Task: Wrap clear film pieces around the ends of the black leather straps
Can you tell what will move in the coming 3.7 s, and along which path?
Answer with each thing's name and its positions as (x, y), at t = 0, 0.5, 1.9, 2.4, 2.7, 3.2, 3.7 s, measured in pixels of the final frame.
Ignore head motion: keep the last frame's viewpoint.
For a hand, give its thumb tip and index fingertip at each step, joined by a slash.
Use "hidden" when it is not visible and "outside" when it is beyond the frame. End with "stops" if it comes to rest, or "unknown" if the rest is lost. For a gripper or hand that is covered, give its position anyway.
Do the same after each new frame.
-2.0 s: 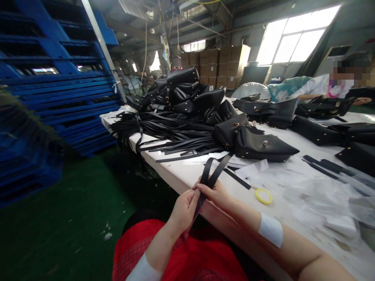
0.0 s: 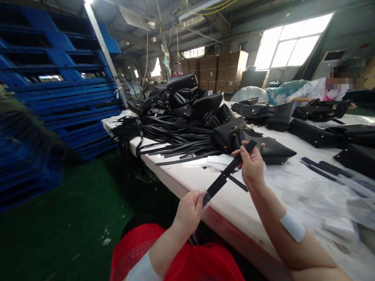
black leather strap: (218, 184) (205, 188) hidden outside outside hidden hidden
clear film sleeve: (200, 215) (198, 214) hidden outside outside hidden hidden
right hand: (241, 147)/(242, 144) (216, 162)/(215, 157) unknown

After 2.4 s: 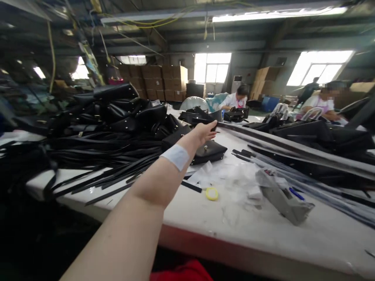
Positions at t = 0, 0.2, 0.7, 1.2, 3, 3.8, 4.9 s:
black leather strap: (293, 148) (282, 170) hidden hidden hidden hidden hidden
clear film sleeve: (302, 153) (288, 174) hidden hidden hidden hidden hidden
clear film sleeve: hidden hidden hidden hidden hidden (172, 176) (124, 272)
left hand: (215, 124)/(214, 128) (214, 171)/(211, 167) (172, 200)/(172, 198) (166, 175)/(163, 178) (214, 200)/(213, 195) (160, 180)/(161, 182) (122, 259)/(111, 275)

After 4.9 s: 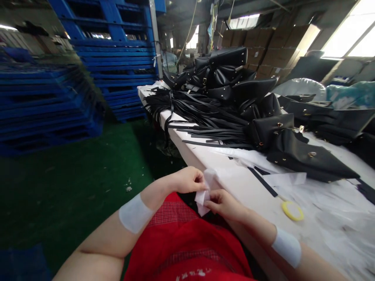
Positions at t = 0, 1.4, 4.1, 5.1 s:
clear film sleeve: (204, 195) (205, 194) (158, 145) (175, 166)
left hand: (208, 188)/(199, 190) (207, 185)/(202, 187) (165, 142)/(161, 146) (179, 163)/(176, 173)
right hand: (202, 204)/(204, 206) (207, 194)/(208, 209) (251, 149)/(249, 145) (227, 132)/(225, 135)

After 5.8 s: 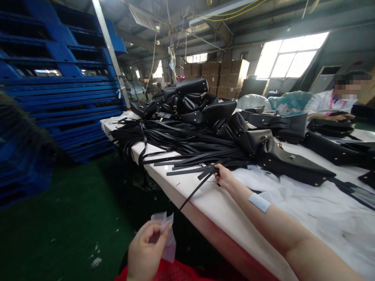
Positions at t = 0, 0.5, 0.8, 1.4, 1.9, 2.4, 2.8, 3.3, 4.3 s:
clear film sleeve: (165, 233) (173, 242) (184, 246) (207, 260) (218, 241) (272, 248) (261, 241) (257, 241) (261, 251)
black leather strap: (212, 170) (223, 183) (229, 192) (230, 194) (252, 197) (273, 214) (262, 210) (265, 207) (267, 213)
left hand: (169, 226)/(165, 239) (177, 235)/(173, 247) (188, 239)/(184, 254) (213, 260)/(205, 274) (220, 227)/(217, 229) (292, 250)/(281, 249) (280, 242)/(271, 243) (273, 237)/(264, 235) (277, 246)/(271, 244)
right hand: (215, 164)/(213, 165) (220, 180)/(221, 182) (228, 191)/(228, 195) (231, 194)/(231, 202) (253, 214)/(255, 222) (282, 239)/(288, 254) (275, 235)/(273, 232) (282, 258)/(287, 266) (299, 277)/outside

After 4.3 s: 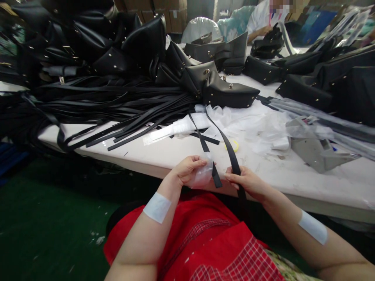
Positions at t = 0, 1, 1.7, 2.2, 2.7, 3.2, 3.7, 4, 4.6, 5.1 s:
clear film sleeve: (201, 172) (203, 162) (201, 164) (200, 167) (200, 166) (201, 164) (203, 163) (206, 163) (201, 167) (201, 174)
black leather strap: (207, 144) (200, 136) (200, 136) (200, 136) (200, 136) (200, 136) (204, 139) (201, 140) (199, 138) (205, 137)
small thread snips with wrapped handle: hidden (318, 119) (330, 112) (254, 166) (238, 159) (266, 158) (229, 178) (225, 177) (213, 175) (203, 170)
left hand: (210, 163)/(209, 164) (207, 155)/(207, 152) (207, 153)/(207, 153) (206, 154)/(205, 153) (206, 152)/(204, 153) (205, 152)/(205, 153) (207, 154)/(208, 153) (211, 155)/(211, 155) (208, 155)/(206, 154) (205, 152)/(205, 153)
right hand: (223, 175)/(231, 183) (327, 119)/(319, 115) (343, 111)/(322, 105) (266, 178)/(258, 167) (246, 164)/(243, 167) (265, 166)/(264, 165) (231, 176)/(235, 185) (227, 175)/(230, 183) (213, 172)/(216, 180) (204, 169)/(206, 170)

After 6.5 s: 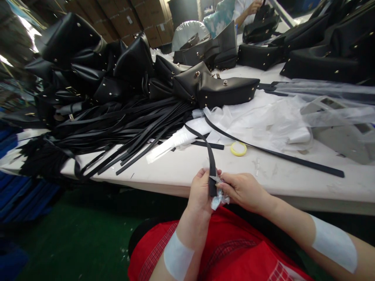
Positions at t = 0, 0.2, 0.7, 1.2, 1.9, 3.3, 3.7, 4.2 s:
clear film sleeve: (219, 195) (218, 195) (216, 200) (218, 207) (218, 209) (217, 209) (218, 211) (218, 214)
black leather strap: (208, 146) (205, 146) (204, 147) (203, 147) (201, 147) (200, 148) (199, 153) (200, 152)
small thread snips with wrapped handle: (219, 187) (221, 178) (219, 177) (220, 181) (217, 180) (228, 173) (246, 163) (234, 175)
left hand: (216, 167)/(214, 170) (216, 167)/(214, 170) (216, 170)/(213, 177) (218, 168)/(216, 179) (218, 173)/(214, 177) (217, 169)/(213, 176) (213, 168)/(211, 175) (217, 171)/(213, 178)
right hand: (217, 184)/(224, 189) (220, 177)/(228, 183) (219, 174)/(227, 181) (218, 180)/(225, 182) (216, 181)/(224, 181) (225, 167)/(233, 180) (236, 170)/(241, 173) (221, 184)/(226, 186)

